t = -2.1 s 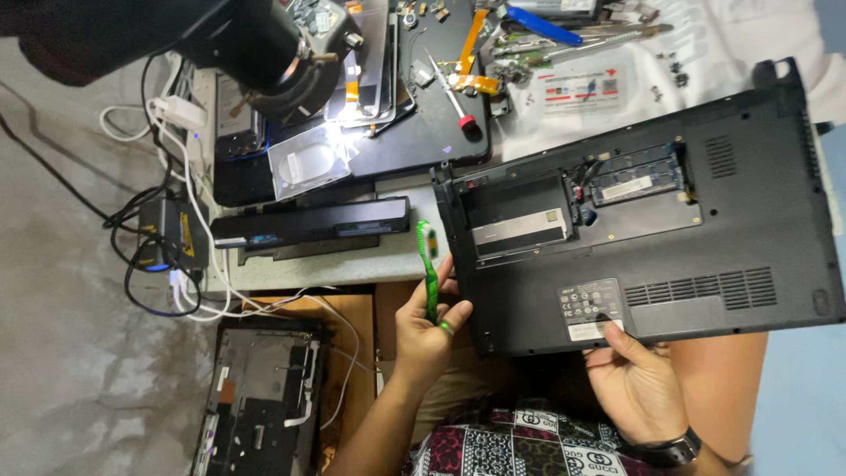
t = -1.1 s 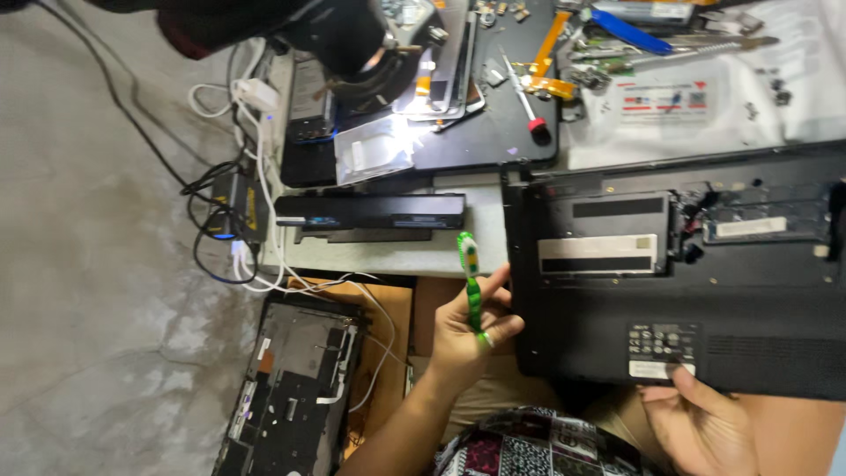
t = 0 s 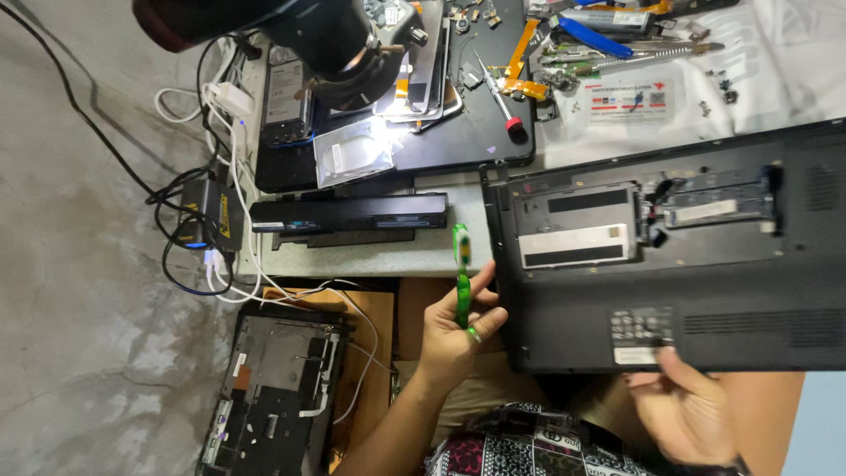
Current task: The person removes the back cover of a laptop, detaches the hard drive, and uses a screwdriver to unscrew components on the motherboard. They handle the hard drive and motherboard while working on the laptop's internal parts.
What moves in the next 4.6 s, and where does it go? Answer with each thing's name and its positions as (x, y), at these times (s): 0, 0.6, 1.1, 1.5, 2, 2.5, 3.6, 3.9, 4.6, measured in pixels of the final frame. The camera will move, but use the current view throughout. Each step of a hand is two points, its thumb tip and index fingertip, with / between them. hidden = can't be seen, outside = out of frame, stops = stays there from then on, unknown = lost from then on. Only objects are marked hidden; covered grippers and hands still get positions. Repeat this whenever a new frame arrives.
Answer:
black laptop base with blue motherboard: (681, 258) (670, 261) (660, 264) (651, 267) (651, 261) (637, 271) stops
green toothbrush: (463, 282) (499, 291) (451, 284) (452, 276) (459, 244) (464, 158) (477, 131) stops
red-capped precision screwdriver: (501, 99) (501, 99) (501, 99) (501, 99) (501, 99) (501, 99) (488, 66) (477, 72) (460, 132)
left hand: (505, 316)/(490, 268) (523, 321)/(538, 299) (460, 328)/(492, 299) (481, 324)/(477, 275) (459, 278)/(459, 254) (419, 166)/(433, 153) (509, 106)/(516, 98) (521, 117)/(534, 99) (451, 132)/(441, 107)
right hand: (668, 352)/(680, 324) (747, 360)/(741, 331) unknown

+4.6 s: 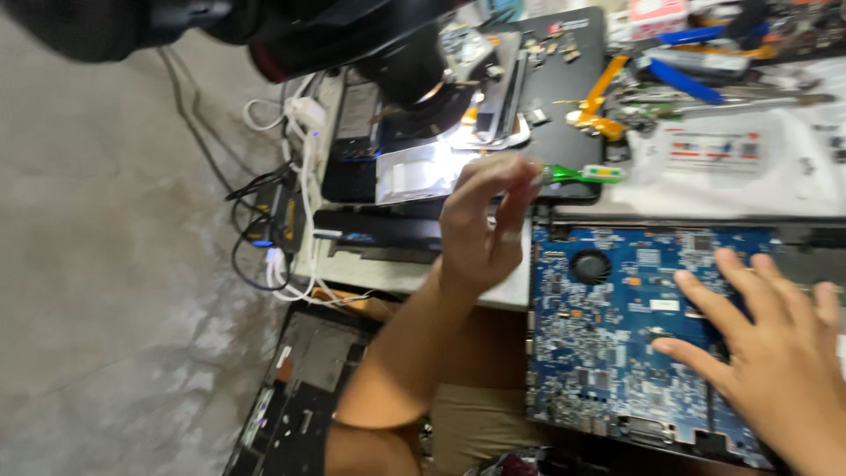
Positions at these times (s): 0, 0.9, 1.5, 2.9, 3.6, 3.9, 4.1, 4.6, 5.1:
red-capped precision screwdriver: (529, 178) (512, 205) (500, 255) (545, 339) (584, 318) (571, 340) (524, 357) (491, 405) (534, 433)
left hand: (525, 187)/(521, 167) (517, 210)/(509, 198) (500, 260)/(493, 244) (551, 349)/(535, 325) (585, 326)/(569, 316) (578, 354)/(556, 324) (540, 371)/(511, 343) (499, 415)/(465, 394) (549, 447)/(514, 430)
right hand: (662, 352)/(686, 280) (670, 342)/(684, 287) (667, 345)/(679, 287) (693, 336)/(693, 291) (689, 332)/(692, 292) (696, 334)/(690, 293) (693, 332)/(687, 293) (697, 340)/(697, 298) (708, 339)/(698, 295)

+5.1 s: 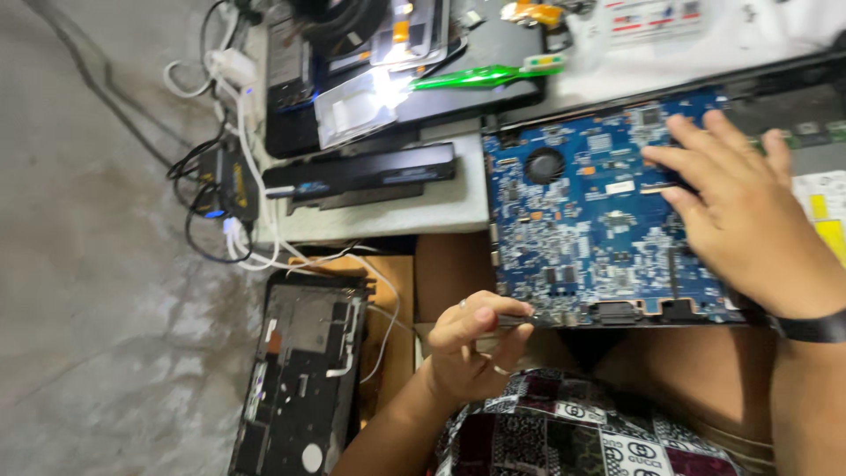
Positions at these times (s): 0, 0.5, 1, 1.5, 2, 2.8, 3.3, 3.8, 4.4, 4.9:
red-capped precision screwdriver: (513, 320) (578, 303) (670, 311) (717, 314) (720, 315) (798, 322) (787, 315) (791, 314) (812, 286) (828, 302)
left hand: (528, 329)/(484, 311) (582, 314)/(553, 288) (656, 315)/(678, 308) (707, 322)/(731, 313) (710, 321)/(738, 312) (773, 338)/outside (755, 345)/(831, 315) (751, 331)/(834, 317) (746, 317)/outside (750, 326)/outside
right hand: (668, 194)/(653, 153) (774, 206)/(781, 163) (782, 208)/(783, 168) (778, 206)/(777, 166) (774, 214)/(775, 171) outside outside outside outside outside

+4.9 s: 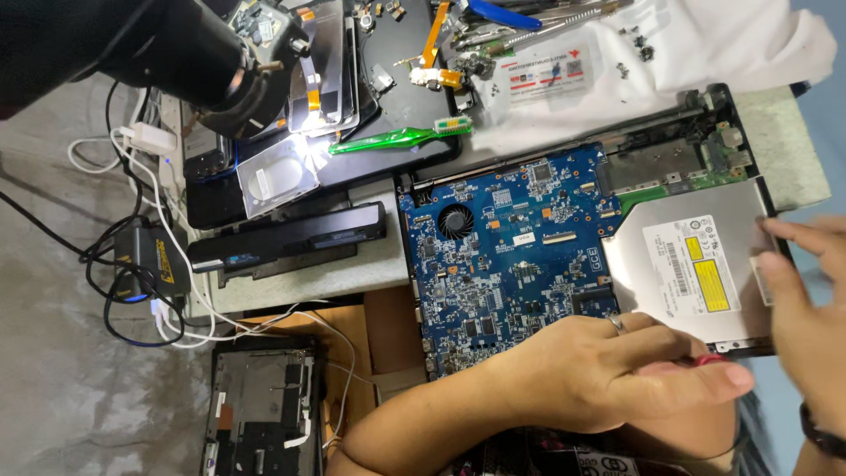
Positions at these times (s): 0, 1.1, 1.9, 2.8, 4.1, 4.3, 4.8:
red-capped precision screwdriver: (707, 358) hidden (683, 374) hidden (597, 356) (566, 345) (434, 308)
left hand: (653, 377)/(731, 379) (651, 372)/(723, 358) (663, 398)/(747, 407) (654, 414)/(701, 402) (624, 374)/(583, 343) (586, 361)/(536, 326) (459, 323)/(399, 296)
right hand: (765, 268)/(772, 243) (681, 363)/(666, 324) (679, 373)/(662, 327) (666, 365)/(648, 322) (646, 360)/(655, 347) (648, 359)/(657, 344) (667, 288)/(685, 281)

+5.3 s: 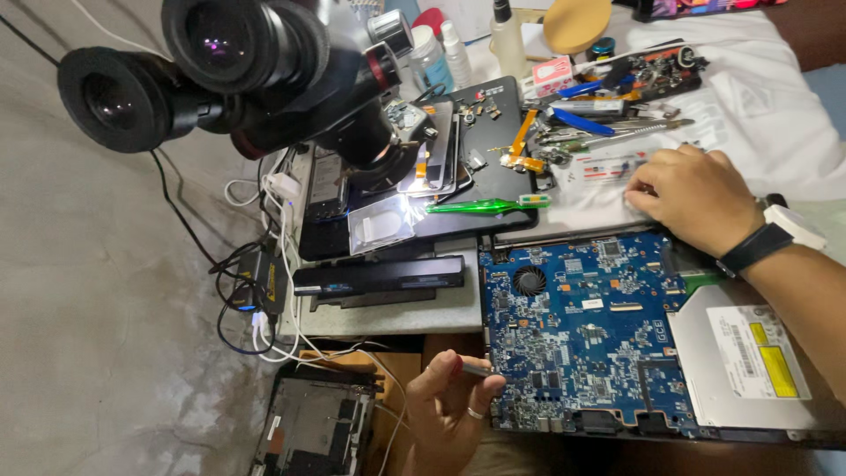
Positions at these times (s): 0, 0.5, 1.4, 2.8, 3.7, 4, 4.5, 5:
clear plastic bag with red and white label: (611, 168) (611, 168) (609, 171) (629, 169) stops
left hand: (495, 385)/(448, 353) (497, 379)/(451, 346) (503, 387)/(461, 352) outside outside outside outside outside
right hand: (633, 196)/(638, 195) (645, 190)/(653, 188) (649, 183)/(656, 183) outside outside outside outside outside

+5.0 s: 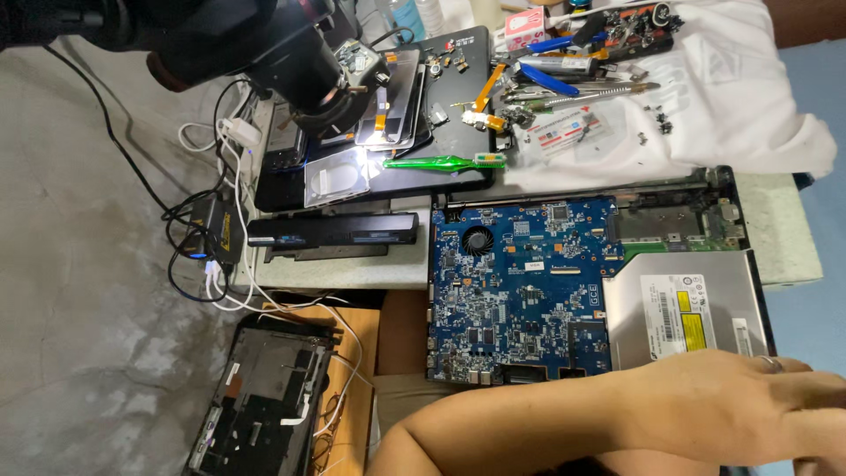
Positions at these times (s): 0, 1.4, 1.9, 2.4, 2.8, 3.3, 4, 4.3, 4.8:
red-capped precision screwdriver: hidden hidden hidden hidden hidden (793, 380) (634, 354) (437, 339) (391, 352)
left hand: (781, 472)/(837, 455) (754, 435)/(778, 414) (760, 437)/(791, 410) (748, 444)/(804, 419) (769, 447)/(839, 398) (752, 445)/(818, 392) (643, 365)/(629, 354) (459, 353)/(397, 332) (411, 364)/(344, 348)

